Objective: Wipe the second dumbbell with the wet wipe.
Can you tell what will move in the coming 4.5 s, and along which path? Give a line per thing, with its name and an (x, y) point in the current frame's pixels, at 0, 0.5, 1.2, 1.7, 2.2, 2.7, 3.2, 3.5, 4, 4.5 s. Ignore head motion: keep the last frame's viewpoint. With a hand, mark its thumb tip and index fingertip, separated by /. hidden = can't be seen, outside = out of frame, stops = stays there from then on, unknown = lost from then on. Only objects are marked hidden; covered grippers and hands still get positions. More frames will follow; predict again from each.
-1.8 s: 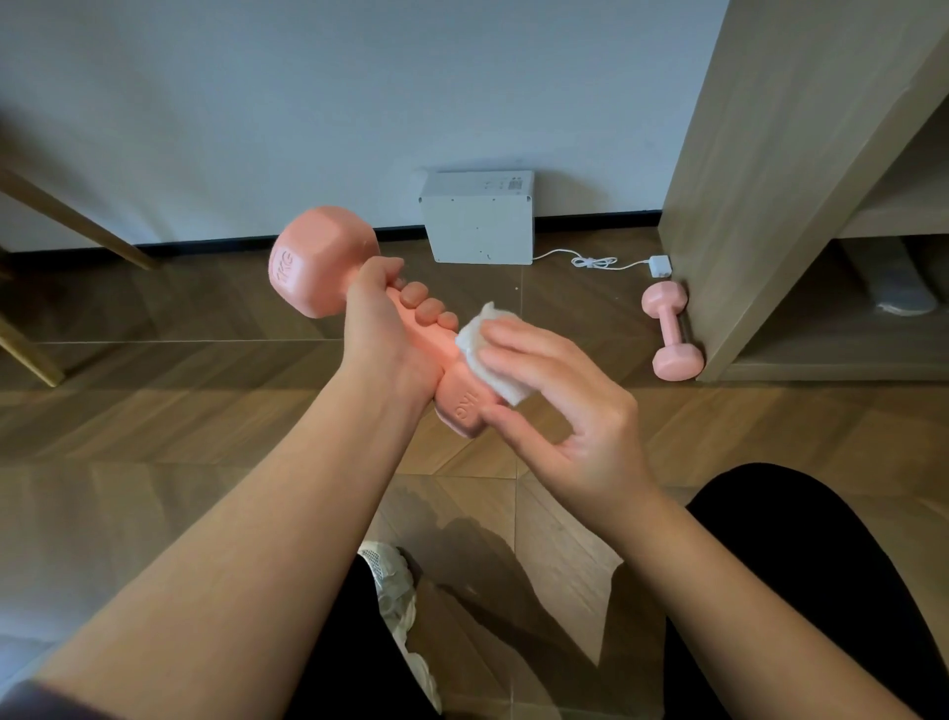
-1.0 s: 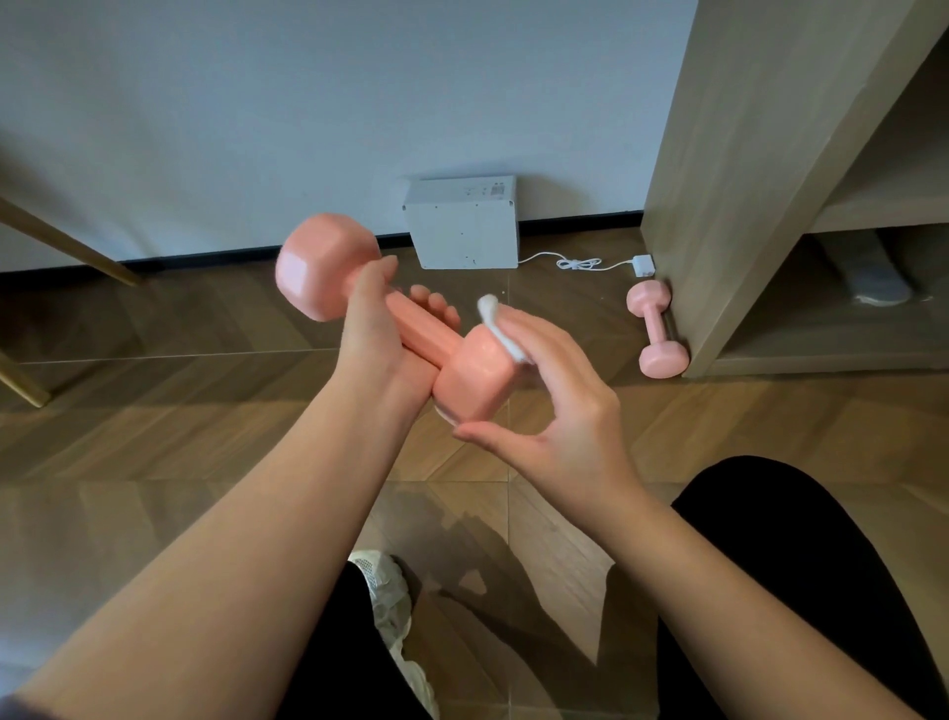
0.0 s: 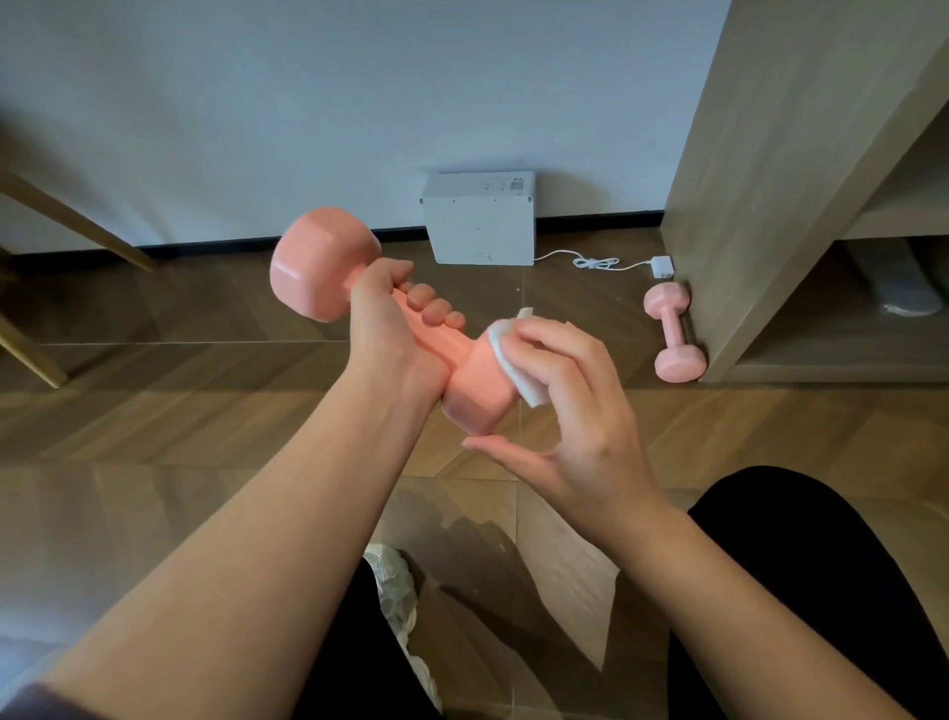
pink dumbbell: (409, 325) (416, 314) (428, 331) (402, 330) (391, 309) (411, 305) (420, 331) (419, 320) (432, 324) (442, 309)
white wet wipe: (515, 361) (525, 344) (518, 371) (504, 374) (503, 337) (512, 333) (497, 361) (525, 343) (551, 345) (574, 354)
left hand: (420, 271)/(403, 293) (430, 259)/(412, 285) (434, 260)/(433, 291) (413, 265)/(397, 296) (399, 255)/(385, 282) (428, 252)/(408, 279) (429, 269)/(432, 295) (419, 253)/(422, 285) (437, 262)/(428, 291) (445, 248)/(435, 279)
right hand: (467, 424)/(506, 332) (465, 436)/(518, 313) (484, 420)/(518, 337) (459, 443)/(495, 331) (449, 430)/(494, 309) (444, 448)/(490, 311) (464, 431)/(492, 329) (473, 414)/(514, 310) (492, 427)/(540, 314) (486, 434)/(554, 315)

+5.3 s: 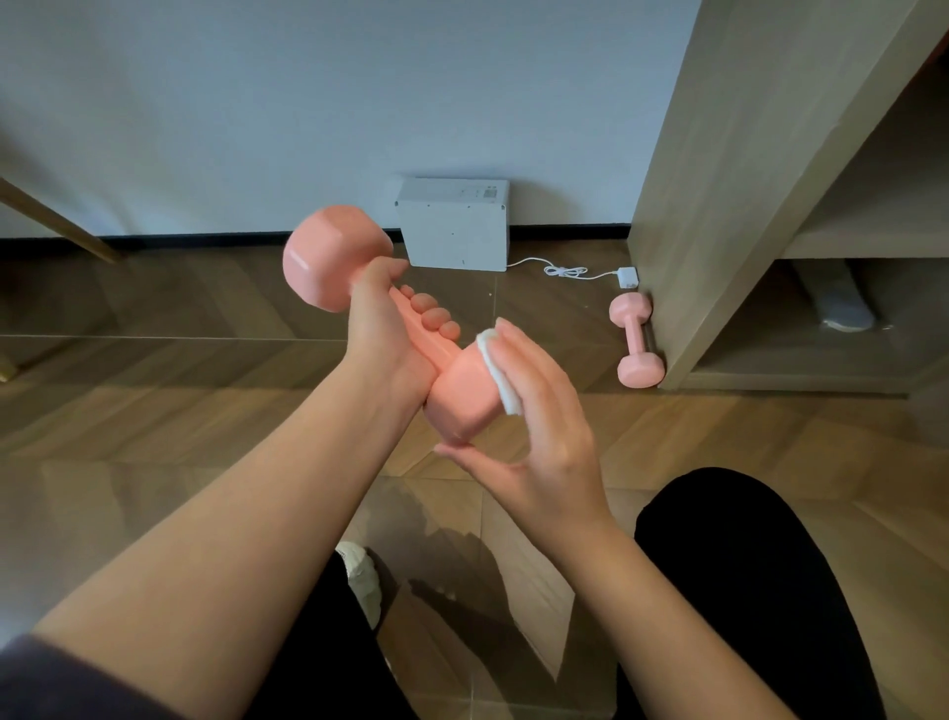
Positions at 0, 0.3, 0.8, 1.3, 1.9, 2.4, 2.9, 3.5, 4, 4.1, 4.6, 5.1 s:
pink dumbbell: (405, 325) (407, 325) (405, 316) (410, 319) (394, 328) (386, 313) (412, 306) (435, 298) (404, 311) (405, 311) (414, 316) (427, 324)
white wet wipe: (500, 373) (512, 351) (518, 404) (512, 366) (485, 378) (498, 354) (527, 394) (523, 424) (517, 410) (519, 349) (520, 352) (525, 387)
left hand: (417, 266)/(406, 294) (417, 268)/(407, 296) (413, 261)/(402, 289) (421, 250)/(420, 292) (411, 266)/(395, 296) (403, 261)/(387, 288) (440, 252)/(415, 286) (461, 239)/(451, 268) (420, 265)/(400, 287) (419, 262)/(402, 283) (427, 271)/(408, 291) (454, 280)/(428, 297)
right hand: (437, 438)/(495, 335) (426, 449)/(496, 330) (433, 452)/(495, 334) (456, 419)/(504, 335) (470, 405)/(489, 345) (450, 417)/(486, 327) (443, 449)/(491, 337) (435, 451)/(502, 338) (431, 457)/(490, 337) (438, 436)/(507, 328) (441, 438)/(510, 328) (472, 461)/(488, 353)

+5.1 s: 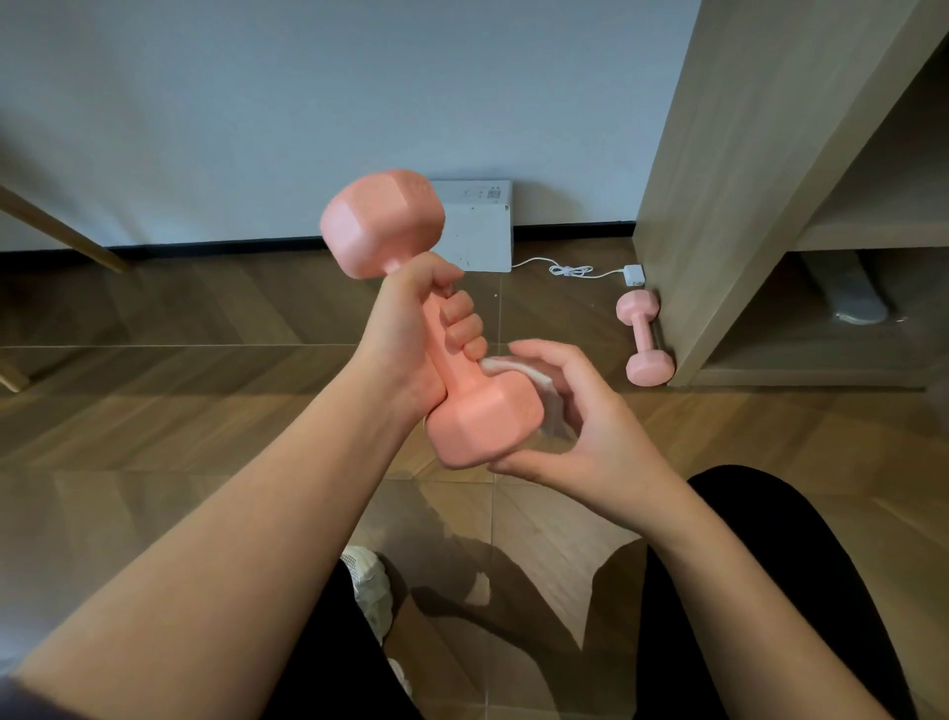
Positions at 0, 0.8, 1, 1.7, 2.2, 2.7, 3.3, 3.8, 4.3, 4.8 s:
pink dumbbell: (436, 324) (441, 352) (416, 330) (426, 319) (442, 336) (450, 336) (457, 328) (451, 349) (453, 359) (458, 359)
white wet wipe: (537, 386) (506, 405) (509, 369) (555, 404) (520, 403) (523, 409) (530, 405) (511, 418) (501, 432) (503, 433)
left hand: (462, 279)/(437, 297) (470, 280)/(454, 309) (429, 257)/(418, 289) (432, 251)/(415, 279) (474, 275)/(446, 301) (483, 276)/(456, 303) (493, 275)/(479, 293) (491, 289)/(464, 305) (494, 299)/(474, 315) (483, 297)/(477, 313)
right hand: (485, 461)/(498, 351) (473, 469)/(480, 385) (486, 435)/(509, 342) (487, 440)/(513, 362) (488, 479)/(488, 386) (474, 465)/(498, 399) (490, 443)/(512, 392) (471, 482)/(486, 409) (469, 489)/(486, 418) (471, 483)/(491, 415)

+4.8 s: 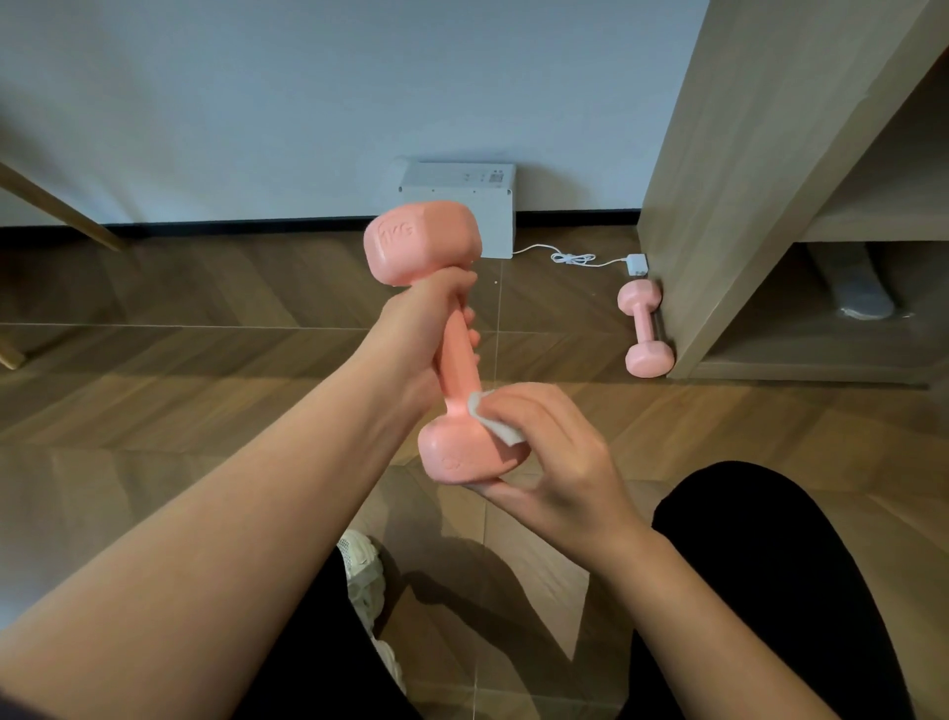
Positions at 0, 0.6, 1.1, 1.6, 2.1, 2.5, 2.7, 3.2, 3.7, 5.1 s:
pink dumbbell: (451, 344) (453, 347) (435, 334) (441, 323) (465, 329) (456, 340) (456, 328) (447, 343) (459, 335) (462, 340)
white wet wipe: (495, 422) (500, 417) (509, 408) (514, 398) (530, 400) (530, 386) (553, 381) (513, 394) (535, 392) (554, 387)
left hand: (478, 281)/(471, 297) (490, 293)/(479, 307) (472, 276)/(443, 296) (474, 271)/(443, 290) (489, 259)/(483, 279) (480, 266)/(454, 288) (475, 253)/(455, 278) (478, 280)/(453, 303) (488, 280)/(457, 304) (481, 273)/(452, 296)
right hand: (461, 471)/(484, 403) (456, 477)/(486, 397) (459, 475)/(483, 386) (456, 480)/(484, 382) (479, 468)/(509, 385) (473, 490)/(502, 382) (493, 470)/(508, 371) (482, 455)/(486, 387) (559, 369)/(506, 390) (600, 358)/(523, 367)

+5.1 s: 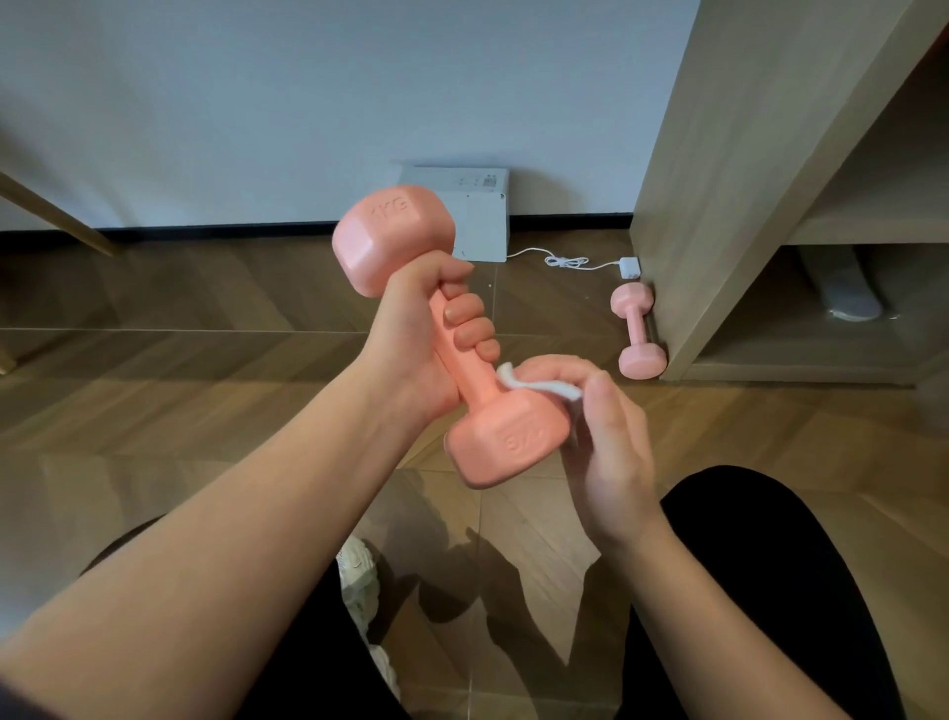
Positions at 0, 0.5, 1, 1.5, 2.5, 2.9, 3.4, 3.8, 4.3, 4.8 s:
pink dumbbell: (452, 341) (454, 334) (458, 343) (461, 342) (470, 351) (467, 340) (457, 414) (447, 413) (435, 411) (445, 410)
white wet wipe: (543, 387) (527, 395) (467, 423) (543, 398) (562, 381) (479, 411) (572, 346) (556, 357) (538, 371) (542, 380)
left hand: (471, 275)/(442, 298) (487, 276)/(452, 300) (488, 282)/(447, 309) (491, 280)/(451, 307) (488, 265)/(457, 297) (488, 266)/(449, 295) (509, 379)/(486, 390) unknown
right hand: (586, 358)/(513, 367) (561, 373)/(507, 383) (531, 375)/(463, 397) (543, 391)/(516, 403) (613, 347)/(551, 393) (535, 379)/(495, 398) (587, 346)/(566, 313) unknown

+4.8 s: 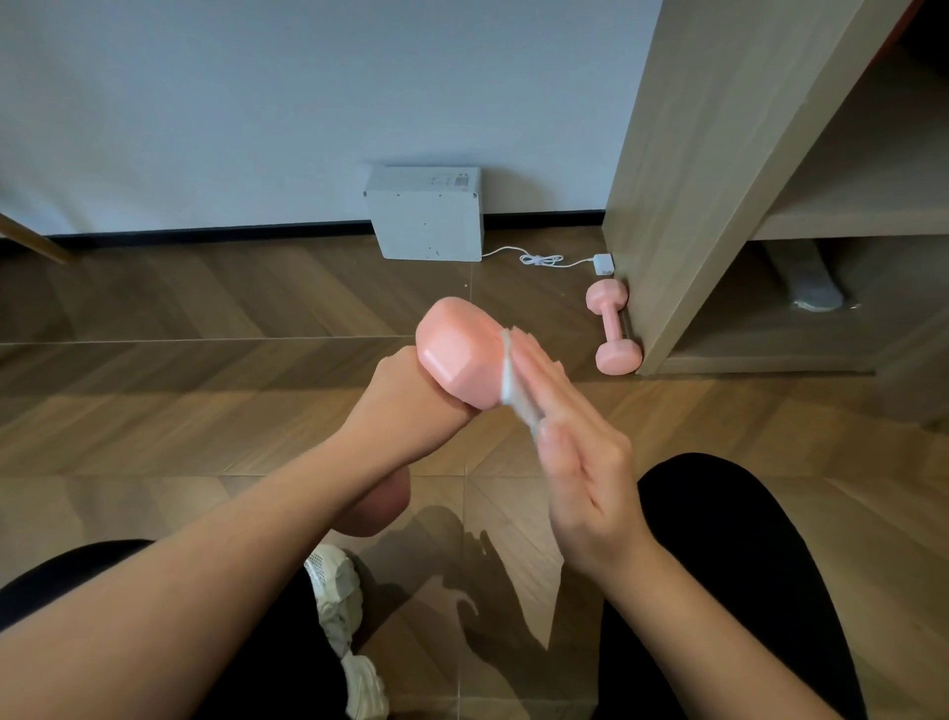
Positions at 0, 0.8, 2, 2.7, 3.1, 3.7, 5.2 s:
pink dumbbell: (420, 419) (437, 432) (427, 409) (398, 341) (376, 327) (377, 318) (386, 339)
white wet wipe: (516, 386) (532, 353) (541, 434) (529, 396) (494, 364) (508, 343) (494, 363)
left hand: (465, 394)/(459, 400) (491, 408)/(473, 411) (462, 404)/(474, 391) (411, 281)/(410, 311) (400, 277)/(378, 303) (401, 268)/(376, 297) (399, 265)/(389, 303)
right hand: (535, 402)/(509, 346) (550, 355)/(512, 322) (487, 436)/(495, 386) (444, 422)/(488, 338) (436, 436)/(476, 332) (432, 443)/(478, 320) (452, 446)/(488, 331)

